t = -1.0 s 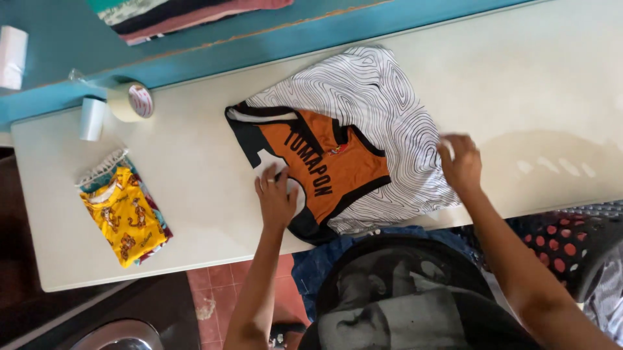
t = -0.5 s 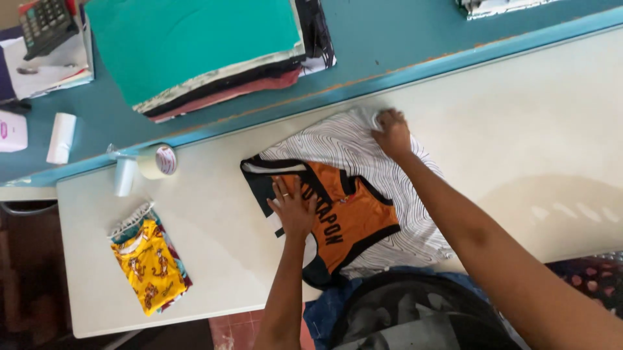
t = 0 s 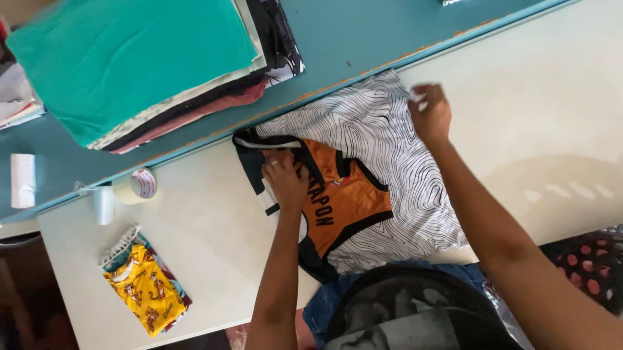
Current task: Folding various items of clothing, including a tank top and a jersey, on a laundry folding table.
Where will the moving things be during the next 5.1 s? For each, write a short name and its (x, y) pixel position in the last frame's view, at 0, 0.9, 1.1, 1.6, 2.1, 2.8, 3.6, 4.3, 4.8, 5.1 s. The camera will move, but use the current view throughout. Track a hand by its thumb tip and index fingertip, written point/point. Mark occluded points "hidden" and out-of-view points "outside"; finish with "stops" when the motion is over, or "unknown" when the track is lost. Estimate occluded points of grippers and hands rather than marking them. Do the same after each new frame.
orange, black and white swirl-patterned jersey: (350, 180) (364, 167) (365, 170) (361, 167) (353, 179) (357, 182) (352, 182) (356, 168) (361, 181) (356, 165)
left hand: (306, 169)/(288, 148) (378, 107)/(369, 87) (356, 155)/(346, 131) (331, 255)/(322, 252) (331, 285)/(319, 279) (333, 287)/(322, 279) (311, 181)/(295, 163) (331, 287)/(328, 272) (311, 272)/(311, 264) (288, 194)/(294, 199)
right hand: (411, 103)/(413, 98) (426, 178)/(434, 172) (428, 183)/(442, 167) (370, 241)/(360, 230) (387, 211)/(392, 203) (425, 183)/(429, 169) (358, 132)/(357, 109) (449, 245)/(448, 226) (465, 217)/(462, 210) (424, 151)/(428, 153)

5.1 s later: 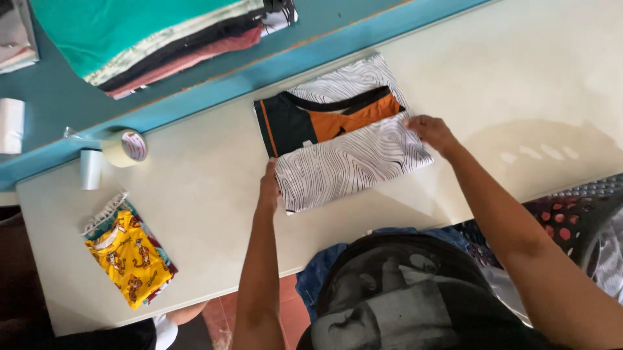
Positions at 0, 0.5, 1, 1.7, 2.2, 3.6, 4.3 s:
orange, black and white swirl-patterned jersey: (343, 136) (342, 135) (346, 148) (347, 167) (340, 154) (349, 171) outside
left hand: (277, 163)/(284, 170) (277, 188)/(265, 175) (295, 220)/(294, 215) (277, 195)/(277, 193) (274, 174)/(275, 173) (279, 191)/(270, 170) (119, 17)/outside
right hand: (406, 123)/(411, 127) (422, 146)/(425, 126) (430, 180)/(427, 168) (415, 151)/(417, 147) (398, 123)/(407, 121) (406, 137)/(405, 109) outside

